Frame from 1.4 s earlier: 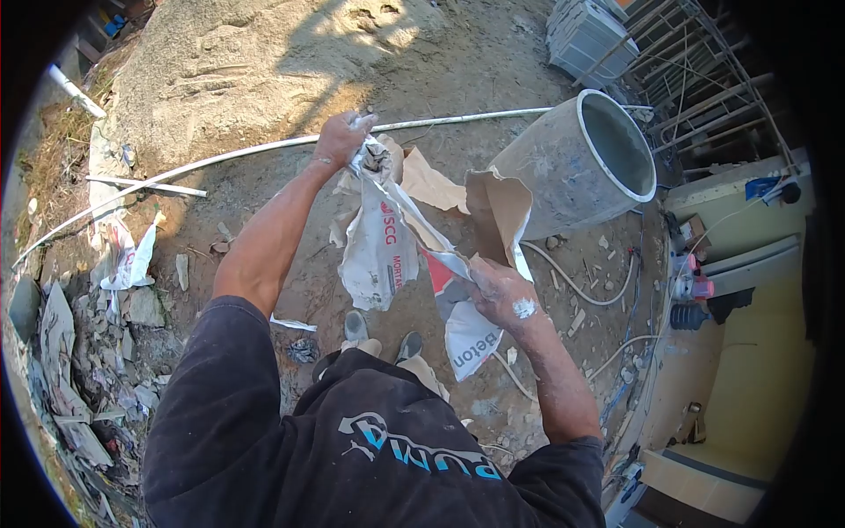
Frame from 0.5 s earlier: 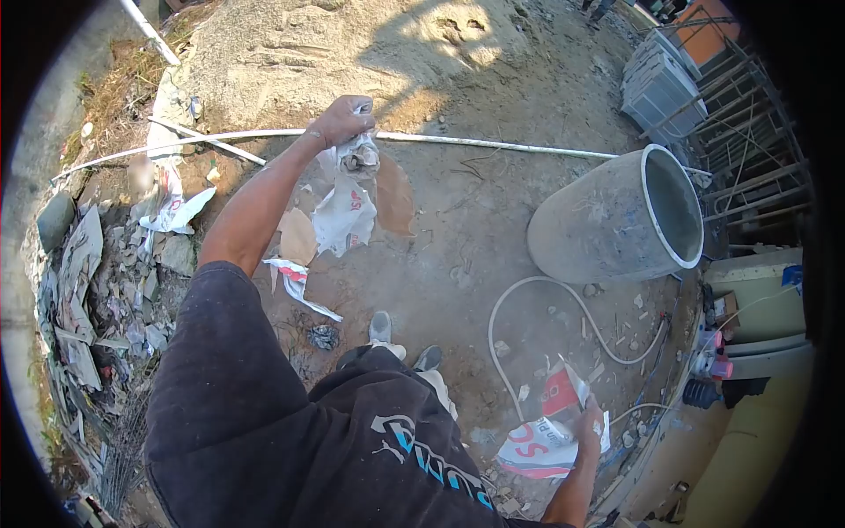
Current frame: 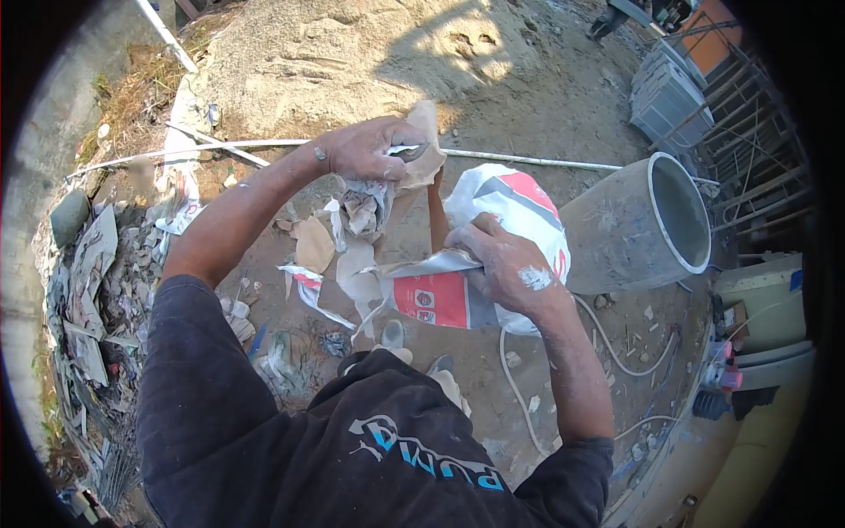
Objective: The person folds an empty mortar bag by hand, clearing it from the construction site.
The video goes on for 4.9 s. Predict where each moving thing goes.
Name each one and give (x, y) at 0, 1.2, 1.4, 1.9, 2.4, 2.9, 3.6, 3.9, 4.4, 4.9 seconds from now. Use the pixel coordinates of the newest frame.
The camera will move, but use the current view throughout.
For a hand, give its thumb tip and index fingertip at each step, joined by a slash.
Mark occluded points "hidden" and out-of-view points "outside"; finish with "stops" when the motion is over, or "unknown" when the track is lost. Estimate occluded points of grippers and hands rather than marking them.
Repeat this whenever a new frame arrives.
torn white and brown paper mortar bag: (482, 257) (559, 318) (575, 336) (620, 384) (626, 458) (610, 504) (690, 436) (734, 396) (749, 326) (773, 329)
crumpled scrap of mortar bag paper: (370, 211) (265, 195) (272, 221) hidden hidden hidden hidden hidden hidden hidden
left hand: (399, 177)/(394, 156) (204, 143)/(195, 150) (255, 156)/(233, 144) (560, 295)/(555, 238) (652, 368)/(654, 353) (637, 429)/(649, 433) (708, 421)/(700, 414) (754, 372)/(749, 368) (776, 307)/(776, 287) (800, 322)/(798, 310)
right hand: (476, 273)/(462, 237) (579, 328)/(584, 321) (602, 326)/(608, 321) (669, 412)/(668, 401) (649, 510)/(651, 501) outside (691, 481)/(687, 471) (719, 431)/(721, 423) (719, 393)/(719, 390) (736, 361)/(738, 347)

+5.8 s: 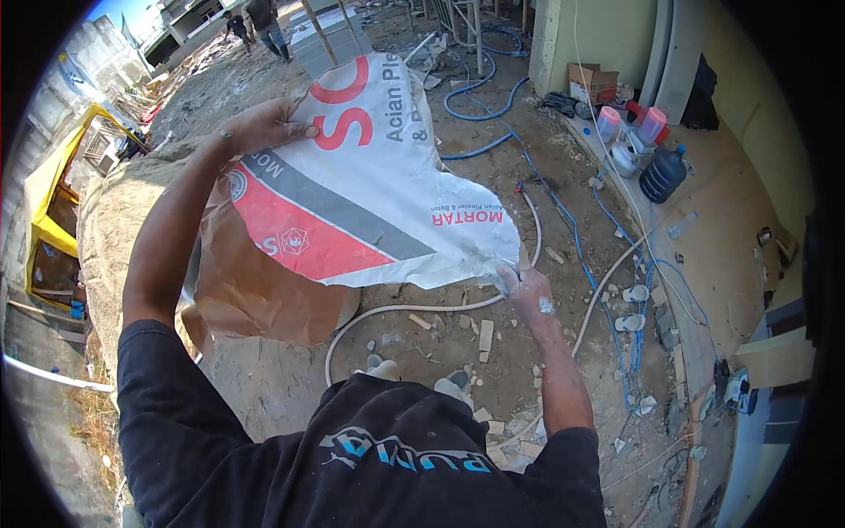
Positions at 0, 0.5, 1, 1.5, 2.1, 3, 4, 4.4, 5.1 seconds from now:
torn white and brown paper mortar bag: (350, 205) (433, 203) (443, 215) (436, 258) (457, 259) (378, 255) (436, 333) (445, 331) (473, 296)
left hand: (317, 133)/(309, 138) (412, 129)/(398, 128) (425, 137)/(422, 128) (415, 203)/(422, 197) (442, 205)/(435, 200) (350, 164)/(347, 168) (458, 298)/(462, 280) (479, 289)/(471, 282) (505, 249)/(500, 246)
right hand: (502, 267)/(512, 252) (531, 321)/(545, 305) (507, 244)/(502, 238) (499, 248)/(499, 245) (531, 301)/(532, 297) (476, 267)/(477, 251) (458, 284)/(467, 279) (473, 277)/(480, 275) (518, 239)/(519, 243)

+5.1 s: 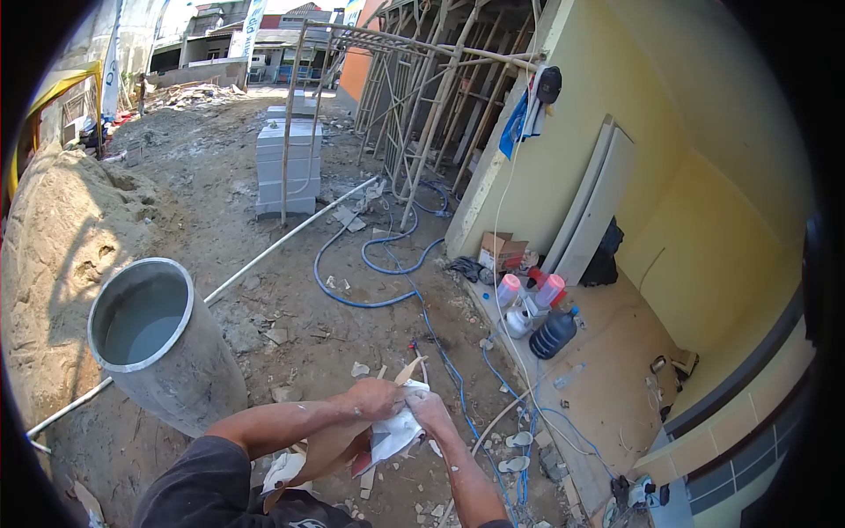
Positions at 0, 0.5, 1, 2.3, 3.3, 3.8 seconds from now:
torn white and brown paper mortar bag: (363, 442) (391, 387) (373, 301) (393, 219) (380, 188) (382, 187)
left hand: (397, 407)/(392, 404) (420, 349)/(415, 356) (395, 276)/(395, 282) (394, 194)/(389, 201) (363, 177)/(362, 180) (398, 183)/(395, 186)
right hand: (408, 398)/(409, 402) (425, 347)/(426, 353) (400, 267)/(406, 275) (488, 231)/(490, 236) (401, 189)/(403, 191) (398, 193)/(397, 197)

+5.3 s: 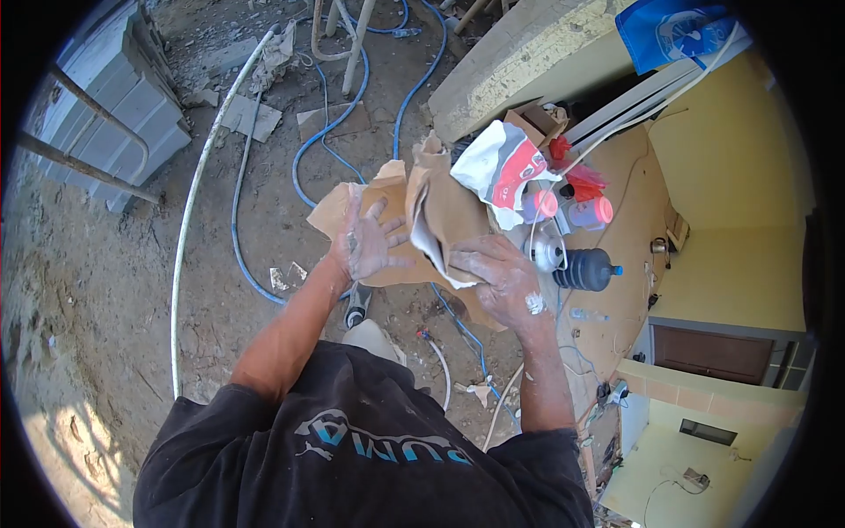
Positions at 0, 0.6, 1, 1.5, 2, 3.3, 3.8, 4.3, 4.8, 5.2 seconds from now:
torn white and brown paper mortar bag: (442, 211) (392, 285) (413, 257) (386, 245) (355, 279) (362, 253) (370, 260) (310, 306) (308, 324) (302, 299)
left hand: (357, 189)/(399, 203) (319, 232)/(364, 236) (295, 243)/(338, 243) (273, 261)/(313, 256) (265, 259)/(302, 254) (314, 211)/(317, 207) (309, 248)/(314, 248) (292, 268)/(299, 274) (291, 319)/(291, 308) (291, 318)/(302, 295)
right hand: (477, 273)/(462, 258) (433, 345)/(404, 328) (514, 251)/(503, 241) (480, 229)/(471, 221) (429, 306)/(423, 297) (459, 261)/(467, 253) (435, 201)/(429, 191) (318, 350)/(312, 344) (324, 316)/(325, 322) (278, 289)/(275, 260)

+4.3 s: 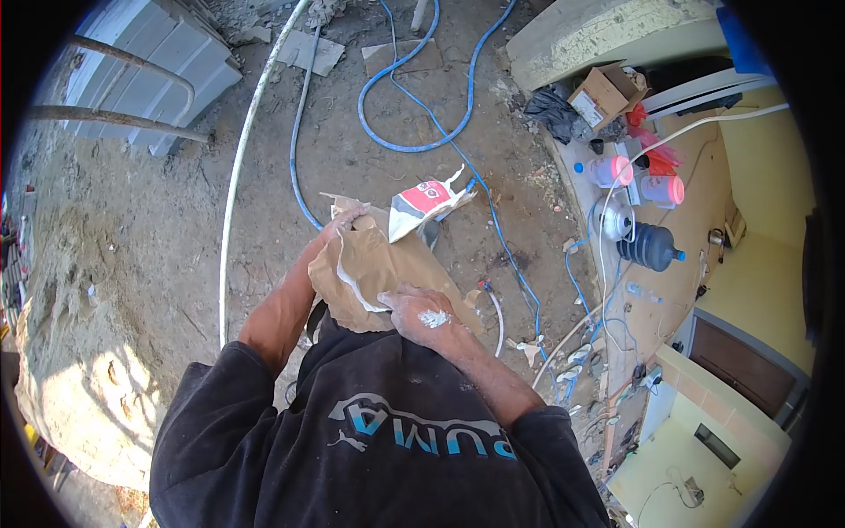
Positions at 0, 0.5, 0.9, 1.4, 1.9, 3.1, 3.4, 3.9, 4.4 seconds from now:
torn white and brown paper mortar bag: (389, 257) (381, 275) (380, 249) (396, 205) (462, 110) (417, 96) (425, 97) (437, 136) (479, 136)
left hand: (369, 213)/(376, 220) (363, 268)/(362, 255) (365, 269)/(377, 243) (375, 219)/(382, 162) (467, 101)/(448, 76) (386, 103)/(381, 112) (371, 68)/(361, 86) (387, 135)/(372, 114) (469, 147)/(454, 140)
right hand: (396, 309)/(389, 301) (401, 269)/(400, 273) (355, 238)/(352, 205) (493, 176)/(501, 160) (558, 132)/(562, 123) (487, 147)/(490, 131) (495, 154)/(493, 134) (495, 171)/(493, 147) (510, 106)/(506, 81)

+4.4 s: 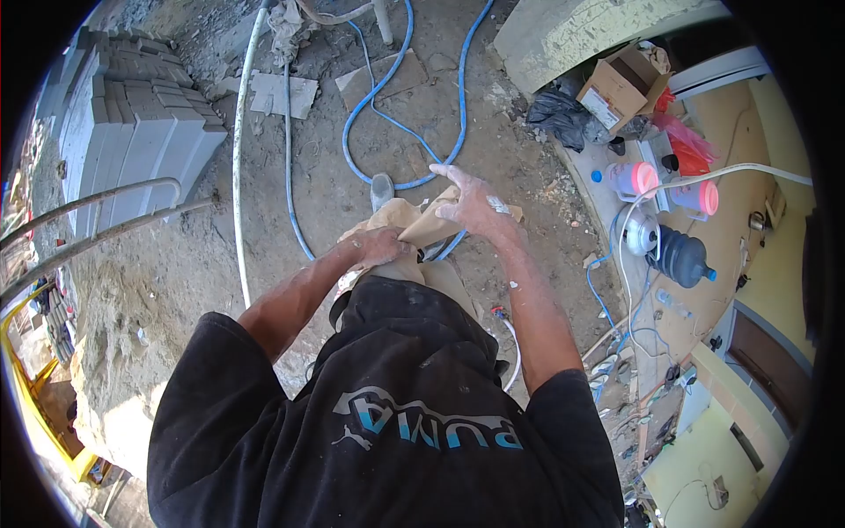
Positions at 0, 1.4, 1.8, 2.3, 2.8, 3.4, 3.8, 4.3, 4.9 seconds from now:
torn white and brown paper mortar bag: (420, 244) (434, 230) (413, 274) (411, 256) (411, 242) (400, 242) (396, 242) (410, 207) (361, 58)
left hand: (415, 252)/(407, 232) (378, 247)/(399, 227) (373, 305)/(400, 293) (370, 282)/(377, 280) (362, 257)/(363, 277) (370, 259)/(357, 246) (363, 266)/(358, 249) (393, 256)/(384, 225) (339, 105)/(343, 102)
right hand: (446, 210)/(444, 165) (492, 254)/(482, 238) (445, 245)/(439, 217) (484, 284)/(481, 252) (464, 270)/(466, 269) (424, 249)/(428, 217) (424, 271)/(423, 245) (445, 228)/(432, 216) (507, 84)/(515, 85)

